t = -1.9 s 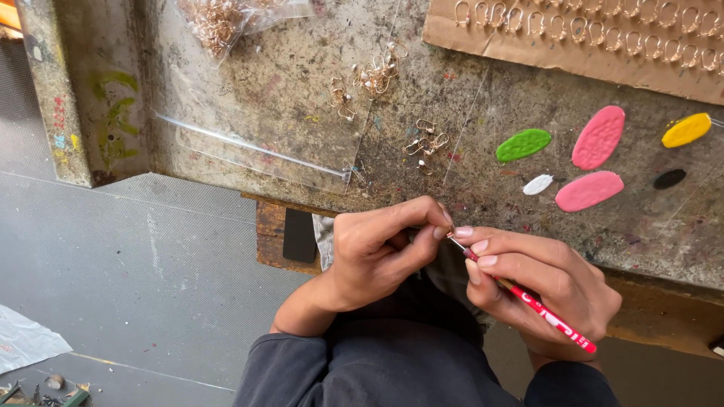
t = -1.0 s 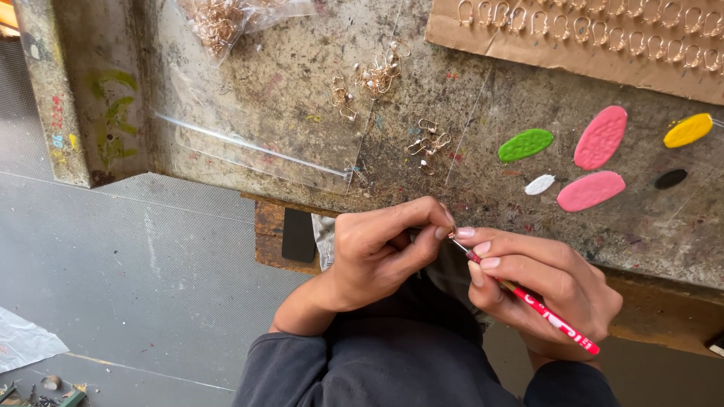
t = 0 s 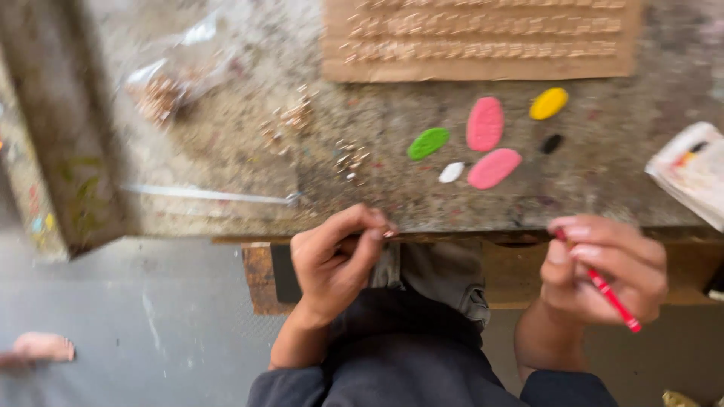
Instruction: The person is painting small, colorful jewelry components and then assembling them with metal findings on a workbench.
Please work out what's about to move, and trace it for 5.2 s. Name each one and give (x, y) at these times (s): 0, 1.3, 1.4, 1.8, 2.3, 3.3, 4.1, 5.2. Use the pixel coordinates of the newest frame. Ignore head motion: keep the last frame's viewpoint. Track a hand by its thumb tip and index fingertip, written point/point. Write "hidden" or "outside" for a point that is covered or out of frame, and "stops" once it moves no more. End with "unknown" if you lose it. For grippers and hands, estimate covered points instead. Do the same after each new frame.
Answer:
red fine-tipped paint tool: (597, 280) (671, 151) (659, 135) (644, 128) (651, 131) (463, 260) stops
left hand: (377, 225)/(378, 224) (388, 229)/(383, 238) (386, 225)/(383, 235) (381, 218)/(377, 223) stops
right hand: (561, 244)/(580, 253) (611, 125)/(623, 129) (600, 111)/(611, 117) (584, 104)/(597, 110) (588, 104)/(599, 112) (411, 237)/(423, 243) stops

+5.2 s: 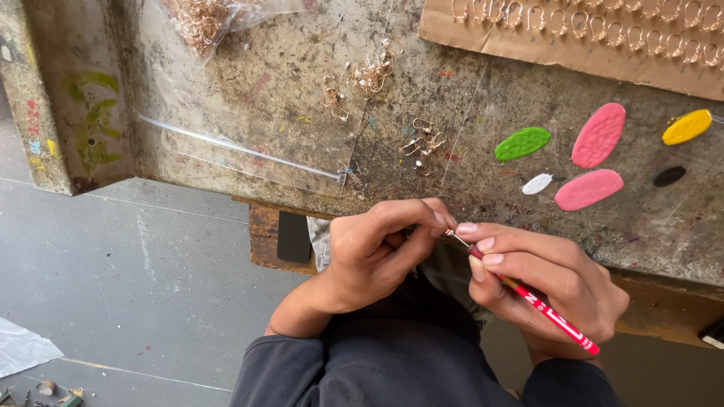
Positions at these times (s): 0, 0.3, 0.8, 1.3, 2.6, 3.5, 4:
red fine-tipped paint tool: (532, 298) (532, 298) (530, 297) (529, 298) (527, 307) (524, 310) (655, 306)
right hand: (473, 260)/(491, 264) (474, 260)/(491, 264) (475, 260)/(490, 263) (472, 263)/(490, 264) (471, 268)/(484, 268) (470, 278)/(489, 274) (687, 368)/(682, 277)

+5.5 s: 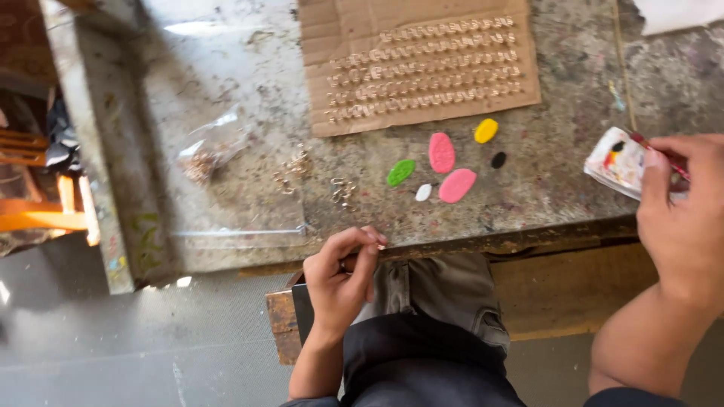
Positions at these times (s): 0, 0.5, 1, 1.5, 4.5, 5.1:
red fine-tipped paint tool: (663, 159) (598, 206) (601, 206) (609, 203) hidden hidden
small gold earring: (381, 246) (375, 134) (370, 32) (373, 44) stops
left hand: (373, 243)/(374, 243) (333, 54)/(346, 64) (352, 28)/(366, 26) (322, 30)/(337, 27) (286, 192)/(272, 160) (287, 181)/(279, 173)
right hand: (664, 152)/(661, 145) (595, 196)/(606, 192) (599, 201)/(608, 197) (606, 207)/(620, 200) (660, 223)/(645, 214) (645, 200)/(618, 190)

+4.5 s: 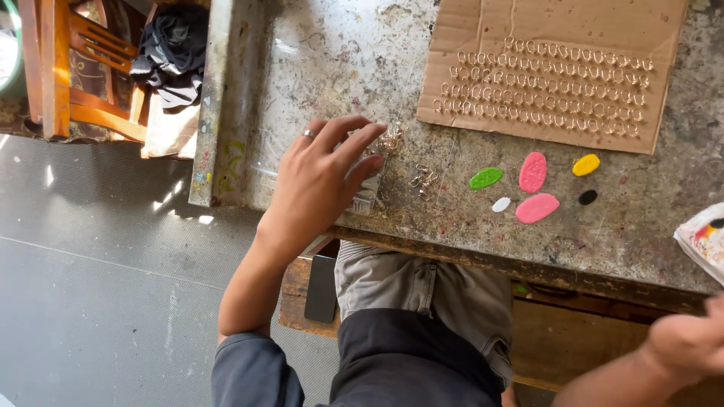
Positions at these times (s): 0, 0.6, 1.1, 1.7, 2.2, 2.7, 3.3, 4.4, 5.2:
red fine-tipped paint tool: hidden hidden hidden outside outside outside outside (628, 254) (585, 213)
small gold earring: hidden hidden hidden hidden hidden hidden (450, 225) (447, 243) (446, 239)
left hand: (379, 160)/(380, 125) (383, 150)/(378, 140) (372, 142)/(367, 139) (373, 146)/(371, 141) (373, 151)/(376, 143) (427, 200)/(421, 192) (437, 228)/(444, 226) (436, 243)/(437, 241) (441, 241)/(441, 237)
right hand: outside/(711, 300) outside/(695, 266) outside/(692, 276) outside/(710, 271) outside/(708, 274) outside/(705, 276) outside (600, 233)/(600, 223) (562, 191)/(576, 197)

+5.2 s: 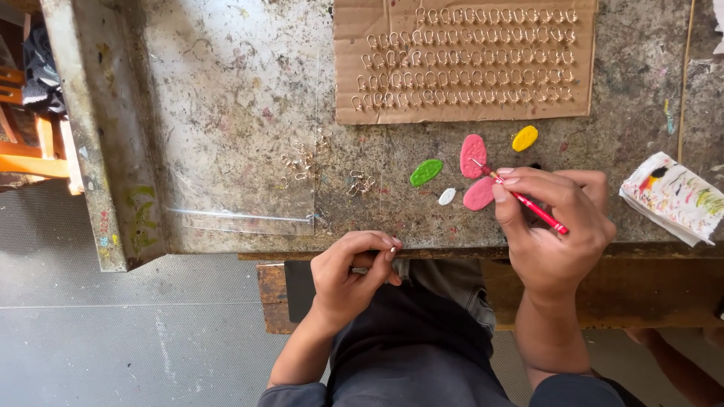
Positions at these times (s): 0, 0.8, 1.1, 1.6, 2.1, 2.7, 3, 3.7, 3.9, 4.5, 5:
red fine-tipped paint tool: (523, 200) (551, 225) (471, 267) (456, 264) stops
right hand: (497, 180)/(512, 185) (523, 199)/(537, 202) (419, 253)/(434, 261) (411, 244)/(423, 250) stops

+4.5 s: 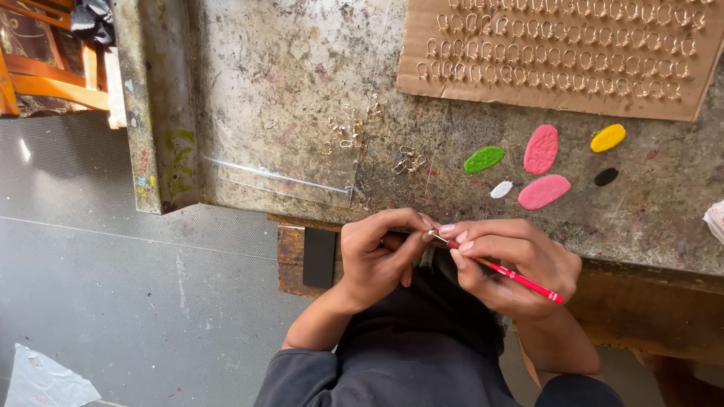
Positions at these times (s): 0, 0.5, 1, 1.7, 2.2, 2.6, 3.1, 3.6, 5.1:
red fine-tipped paint tool: (501, 269) (503, 269) (503, 268) (491, 269) (504, 312) outside outside (683, 306) (702, 219)
small gold earring: (431, 232) (431, 232) (432, 234) (445, 260) (446, 282) (439, 260) (436, 254) (432, 247) (428, 257)
left hand: (427, 231)/(426, 226) (428, 233)/(427, 228) (430, 234)/(428, 229) (440, 259)/(440, 253) (448, 279)/(449, 264) (430, 251)/(426, 257) (430, 245)/(425, 249) (424, 237)/(424, 238) (426, 244)/(423, 248)
right hand: (452, 243)/(463, 247) (453, 241)/(464, 246) (454, 239)/(466, 245) (460, 237)/(453, 248) (492, 289)/(465, 280) outside outside (682, 280)/(716, 286) (652, 189)/(660, 194)

